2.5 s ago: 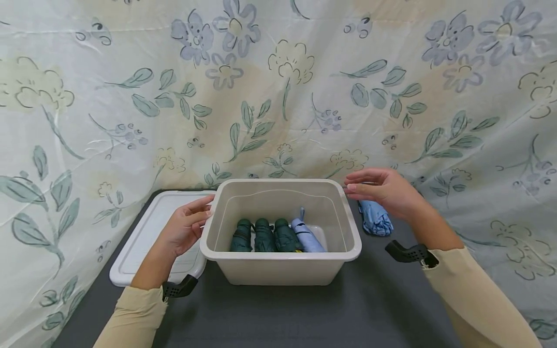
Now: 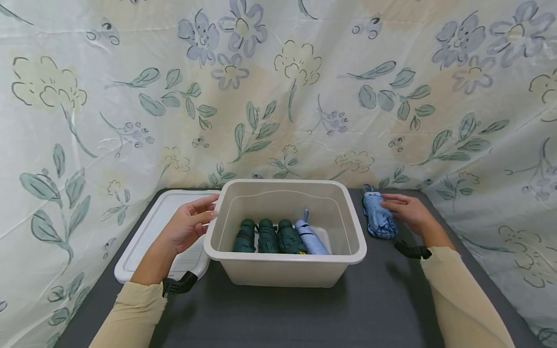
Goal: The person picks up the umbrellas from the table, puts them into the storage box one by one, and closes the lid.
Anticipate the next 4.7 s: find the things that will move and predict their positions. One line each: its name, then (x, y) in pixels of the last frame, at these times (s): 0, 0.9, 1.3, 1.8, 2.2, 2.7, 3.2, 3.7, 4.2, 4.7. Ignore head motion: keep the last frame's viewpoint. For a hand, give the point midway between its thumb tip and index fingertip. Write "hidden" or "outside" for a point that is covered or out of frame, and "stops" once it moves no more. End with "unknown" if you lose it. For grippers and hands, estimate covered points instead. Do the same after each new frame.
right hand: (383, 200) (376, 204) (374, 205) (373, 206) (373, 207) stops

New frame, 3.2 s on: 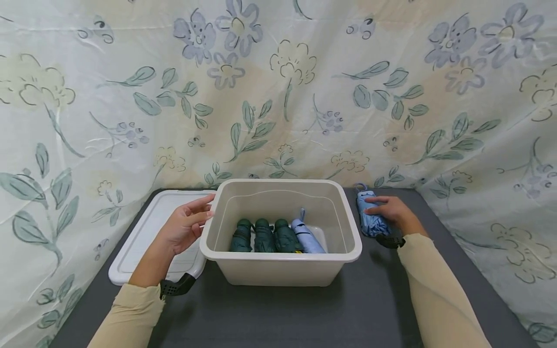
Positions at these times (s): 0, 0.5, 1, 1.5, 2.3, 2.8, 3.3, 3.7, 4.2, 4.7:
light blue folded umbrella: (372, 214) (373, 214) (372, 214) (372, 216) (372, 216) (374, 208) (370, 201) (361, 201) (342, 201) (328, 207)
right hand: (369, 206) (368, 207) (367, 207) (367, 209) (366, 206) (368, 196) (365, 188) (356, 186) (338, 185) (321, 194)

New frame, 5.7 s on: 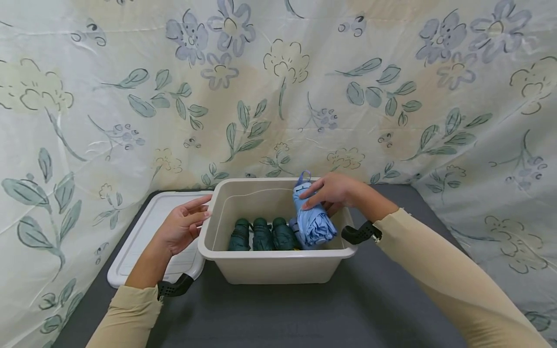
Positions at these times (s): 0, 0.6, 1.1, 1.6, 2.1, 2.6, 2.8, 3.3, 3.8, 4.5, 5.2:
light blue folded umbrella: (312, 216) (310, 220) (305, 227) stops
left hand: (212, 203) (213, 201) (213, 201) (213, 203) (212, 203) (211, 202) (211, 202) (210, 202) (206, 204) (191, 210) (177, 217)
right hand: (304, 204) (302, 211) (310, 216) (311, 204) (316, 199) (323, 197) (325, 197) (329, 196) (337, 201) (345, 219) (346, 235)

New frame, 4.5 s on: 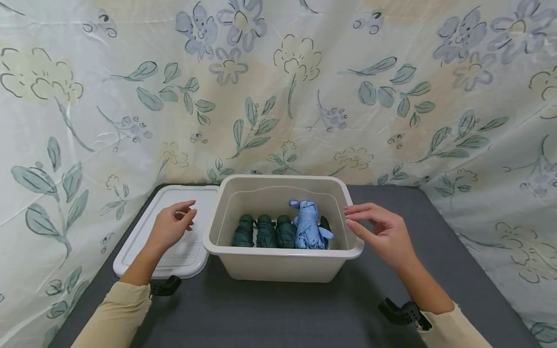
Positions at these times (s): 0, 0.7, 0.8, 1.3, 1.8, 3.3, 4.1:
left hand: (196, 206) (182, 212) (182, 213) (179, 214) (181, 217) (177, 222) (181, 222)
right hand: (352, 224) (351, 241) (351, 243) (350, 257) stops

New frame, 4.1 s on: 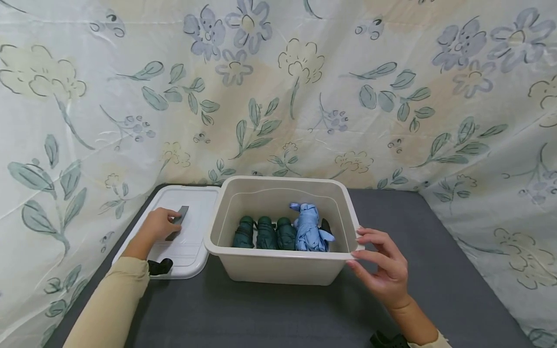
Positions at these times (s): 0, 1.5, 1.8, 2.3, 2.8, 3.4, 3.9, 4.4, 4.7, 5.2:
white box lid with gray handle: (171, 229) (174, 228) (174, 227) (175, 226) (175, 224) (173, 219) (175, 214) (182, 207) (188, 205) (208, 201)
left hand: (180, 223) (185, 221) (185, 221) (184, 219) (183, 217) (179, 211) (179, 206) (185, 198) (190, 193) (210, 187)

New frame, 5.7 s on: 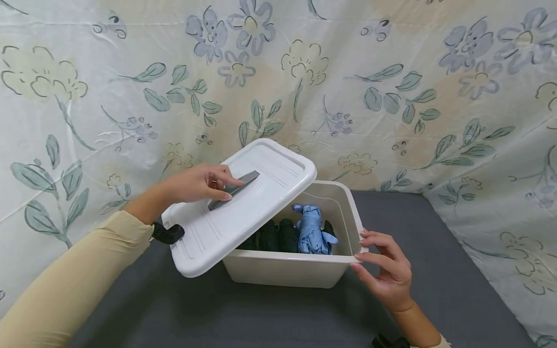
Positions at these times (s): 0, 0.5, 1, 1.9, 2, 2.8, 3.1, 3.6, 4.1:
white box lid with gray handle: (237, 202) (260, 202) (273, 201) (281, 206) (281, 207) (285, 210) (286, 213) (288, 215) (288, 219)
left hand: (238, 192) (260, 193) (271, 194) (281, 201) (282, 201) (286, 205) (288, 207) (291, 208) (290, 212)
right hand: (357, 263) (358, 263) (358, 263) (361, 263) (361, 263) (365, 253) (362, 256) (358, 258) (358, 260)

